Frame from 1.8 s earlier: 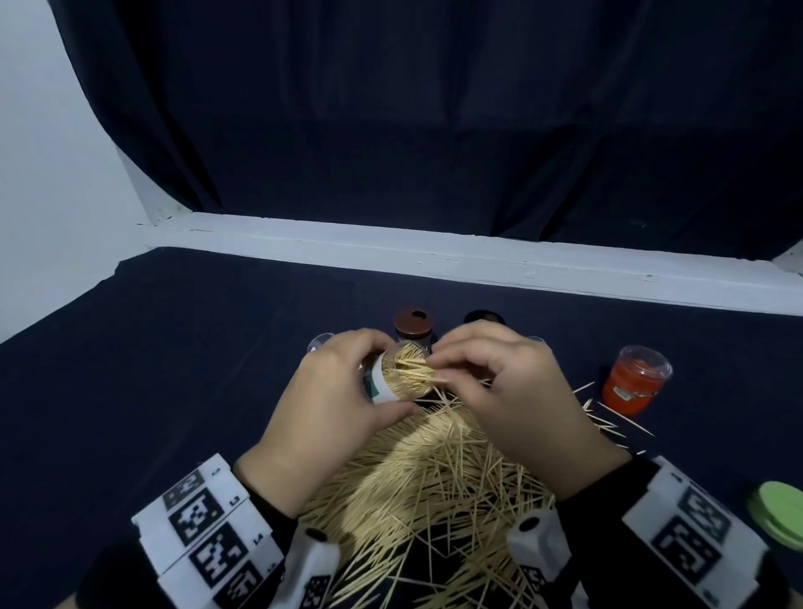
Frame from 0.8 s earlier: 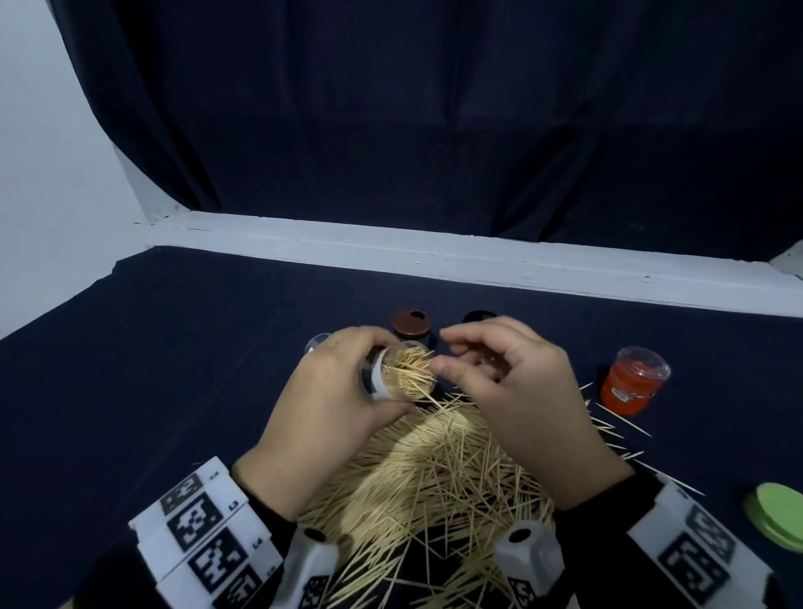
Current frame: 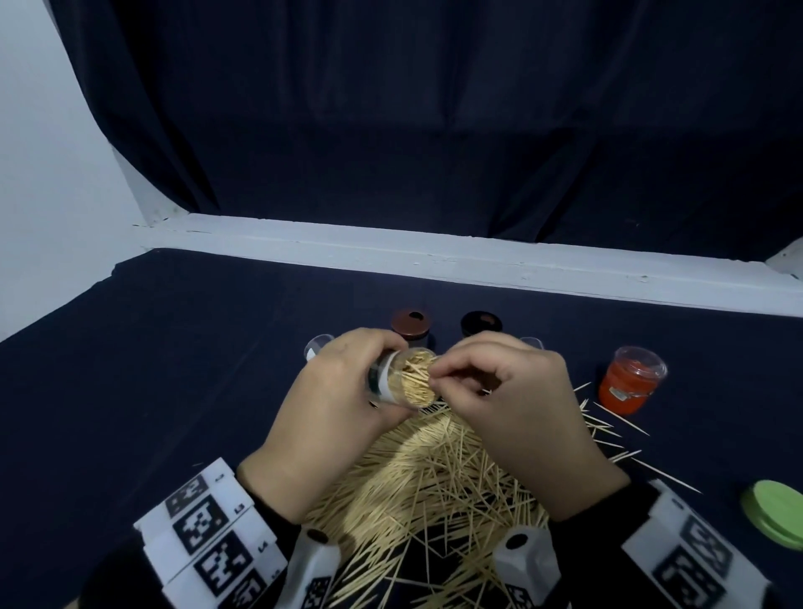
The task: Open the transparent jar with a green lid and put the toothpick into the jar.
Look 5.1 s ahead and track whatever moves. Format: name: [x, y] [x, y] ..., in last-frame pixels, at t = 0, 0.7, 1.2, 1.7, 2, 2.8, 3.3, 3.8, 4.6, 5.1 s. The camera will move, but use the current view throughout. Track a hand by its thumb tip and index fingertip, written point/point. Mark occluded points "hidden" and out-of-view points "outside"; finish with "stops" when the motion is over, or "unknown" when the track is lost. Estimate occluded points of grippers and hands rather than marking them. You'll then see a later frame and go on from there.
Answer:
transparent toothpick jar with green and white label: [401, 377] [408, 383] [404, 375] [404, 372] [401, 370] [407, 375] [402, 373] [359, 374] [346, 378] [346, 385]
left hand: [421, 415]/[410, 355] [435, 421]/[426, 362] [432, 414]/[418, 352] [428, 409]/[416, 347] [426, 403]/[409, 344] [429, 408]/[424, 347] [420, 403]/[415, 345] [383, 410]/[367, 351] [365, 413]/[347, 356] [363, 418]/[346, 374]
right hand: [435, 380]/[430, 375] [429, 380]/[421, 378] [424, 377]/[419, 373] [424, 369]/[412, 353] [425, 370]/[419, 368] [428, 372]/[425, 373] [421, 377]/[410, 370] [460, 364]/[456, 358] [420, 427]/[419, 418] [453, 393]/[457, 395]

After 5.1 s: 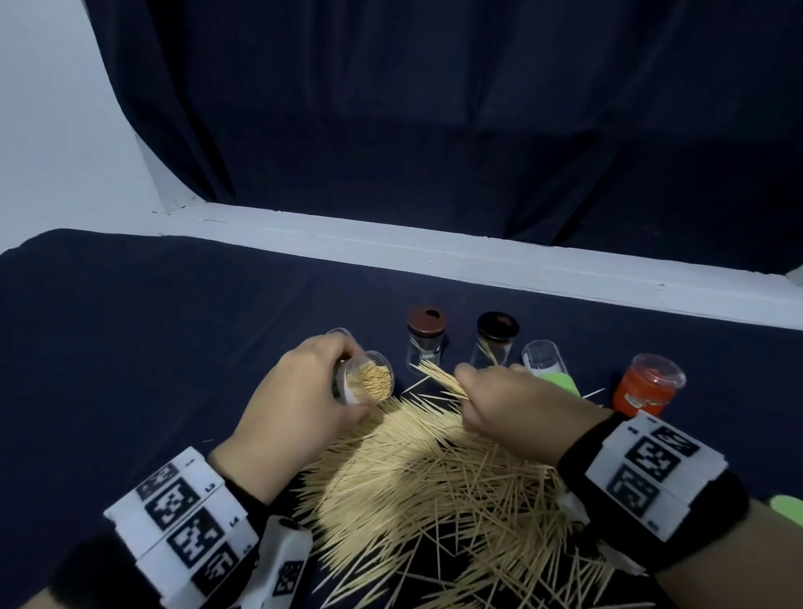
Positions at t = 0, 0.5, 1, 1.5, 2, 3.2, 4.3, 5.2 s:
transparent toothpick jar with green and white label: [364, 379] [402, 384] [416, 392] [416, 385] [411, 380] [420, 380] [424, 387] [425, 378]
bunch of wooden toothpicks: [443, 379] [425, 382] [433, 392] [457, 375] [445, 374] [443, 375] [437, 389] hidden
left hand: [379, 413]/[364, 368] [409, 418]/[406, 365] [431, 426]/[425, 375] [431, 422]/[424, 370] [434, 420]/[426, 366] [445, 421]/[437, 365] [449, 423]/[444, 368] [452, 412]/[440, 354]
right hand: [470, 393]/[473, 395] [453, 374]/[440, 365] [439, 374]/[421, 309] [445, 384]/[435, 363] [458, 378]/[444, 352] [455, 381]/[450, 368] [447, 382]/[444, 382] [447, 368]/[440, 366]

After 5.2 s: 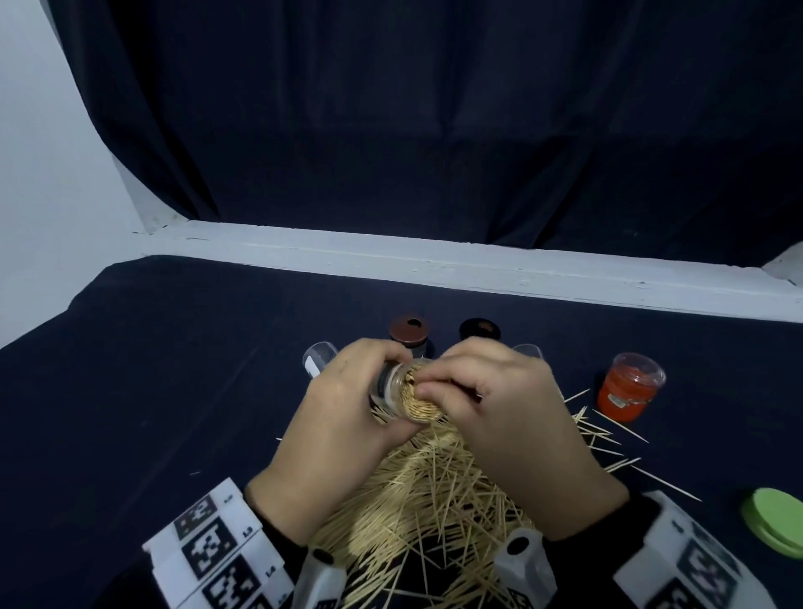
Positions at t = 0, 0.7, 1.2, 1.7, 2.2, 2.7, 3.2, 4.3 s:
transparent toothpick jar with green and white label: [403, 390] [397, 384] [410, 380] [436, 402] [439, 402] [440, 403] [446, 407] [427, 399]
left hand: [432, 423]/[416, 365] [425, 418]/[407, 358] [441, 417]/[421, 357] [459, 447]/[445, 379] [461, 447]/[446, 377] [459, 448]/[442, 380] [463, 448]/[447, 384] [441, 430]/[431, 380]
right hand: [423, 380]/[415, 378] [417, 383]/[417, 387] [437, 376]/[419, 362] [641, 596]/[592, 527] [573, 580]/[576, 581] [553, 588]/[506, 504] [517, 560]/[495, 513] [494, 406]/[498, 384]

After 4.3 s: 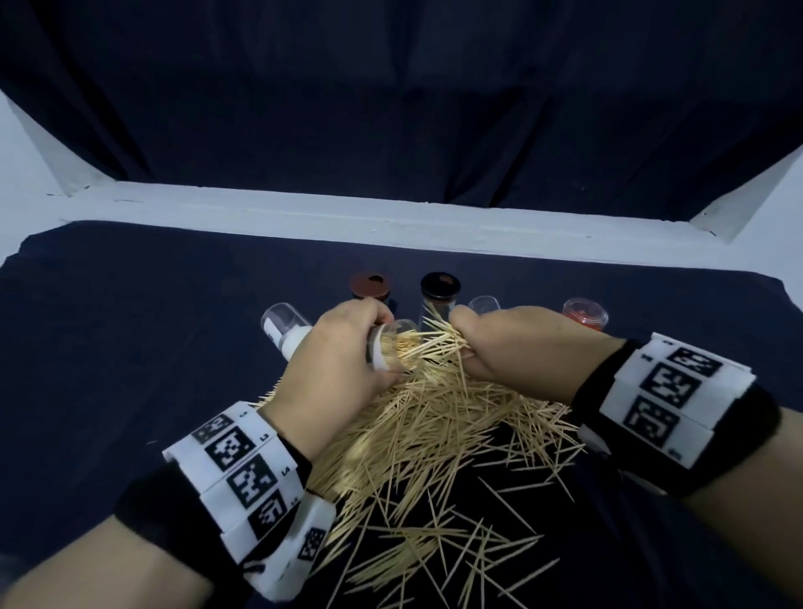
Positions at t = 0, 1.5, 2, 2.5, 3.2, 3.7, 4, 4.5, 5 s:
transparent toothpick jar with green and white label: [391, 348] [388, 340] [391, 336] [389, 335] [391, 329] [395, 336] [398, 334] [395, 336] [393, 326]
bunch of wooden toothpicks: [434, 343] [407, 325] [414, 321] [410, 323] [413, 315] [412, 329] [420, 329] [420, 336] [416, 326]
left hand: [406, 376]/[394, 329] [420, 371]/[391, 320] [426, 367]/[394, 316] [423, 367]/[395, 317] [423, 358]/[394, 313] [429, 368]/[403, 312] [428, 364]/[401, 312] [432, 368]/[411, 309] [423, 358]/[405, 301]
right hand: [456, 350]/[459, 329] [409, 339]/[398, 312] [420, 314]/[404, 307] [418, 287]/[417, 273] [410, 339]/[422, 277] [413, 322]/[412, 312] [424, 375]/[394, 320] [404, 317]/[401, 308] [415, 306]/[400, 299]

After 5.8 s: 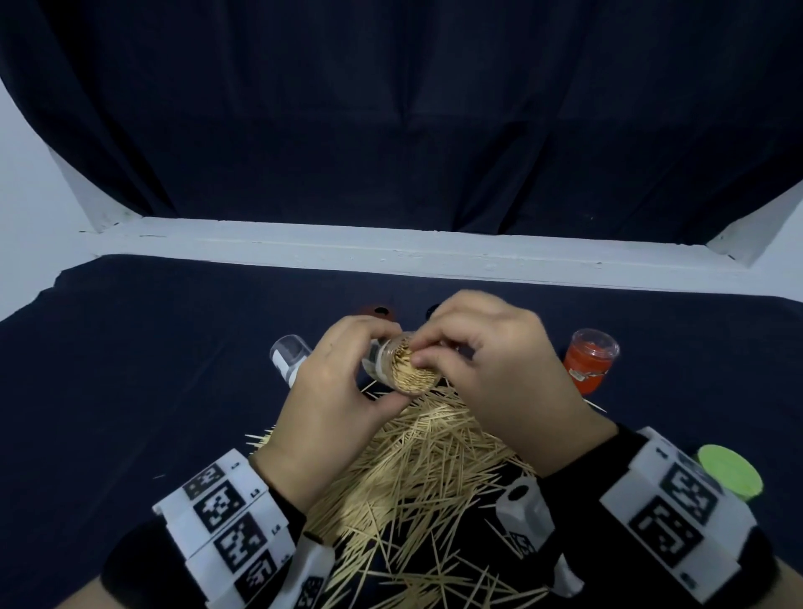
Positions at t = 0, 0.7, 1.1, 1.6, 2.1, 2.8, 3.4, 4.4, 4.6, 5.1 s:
transparent toothpick jar with green and white label: [400, 363] [399, 359] [394, 362] [412, 371] stops
left hand: [417, 392]/[404, 338] [416, 386]/[400, 329] [419, 388]/[402, 332] [433, 407]/[414, 346] stops
right hand: [411, 353]/[411, 353] [422, 347]/[419, 343] [409, 368]/[392, 356] [564, 462]/[562, 433] outside/[503, 546] outside [472, 590]/[442, 520] outside [428, 564]/[410, 552] [433, 605]/[420, 591]

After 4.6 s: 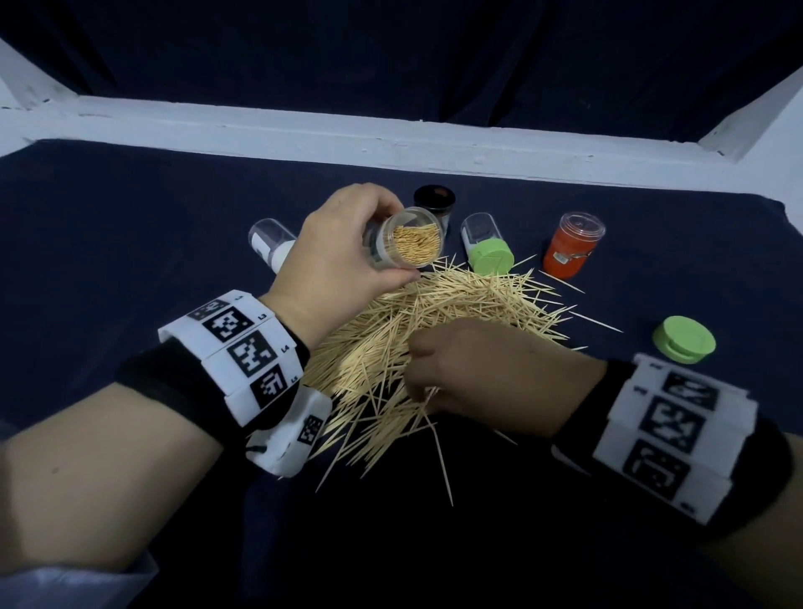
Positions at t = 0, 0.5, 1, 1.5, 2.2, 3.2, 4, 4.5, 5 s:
transparent toothpick jar with green and white label: [405, 240] [405, 240] [404, 238] [400, 238] [382, 233] [399, 253] [397, 245] [394, 238] [398, 235]
bunch of wooden toothpicks: hidden hidden hidden hidden [457, 202] [418, 244] [422, 233] [426, 217] [421, 214]
left hand: [423, 274]/[401, 215] [424, 274]/[402, 215] [423, 272]/[398, 214] [421, 271]/[396, 215] [407, 268]/[387, 210] [427, 285]/[413, 226] [425, 277]/[406, 218] [423, 270]/[403, 211] [425, 271]/[407, 211]
right hand: [418, 404]/[401, 399] [422, 439]/[410, 431] [399, 409]/[402, 400] [411, 374]/[397, 370] [454, 218]/[449, 219] [437, 257]/[439, 230] [457, 224]/[430, 230] [452, 193]/[434, 175] [424, 221]/[428, 174]

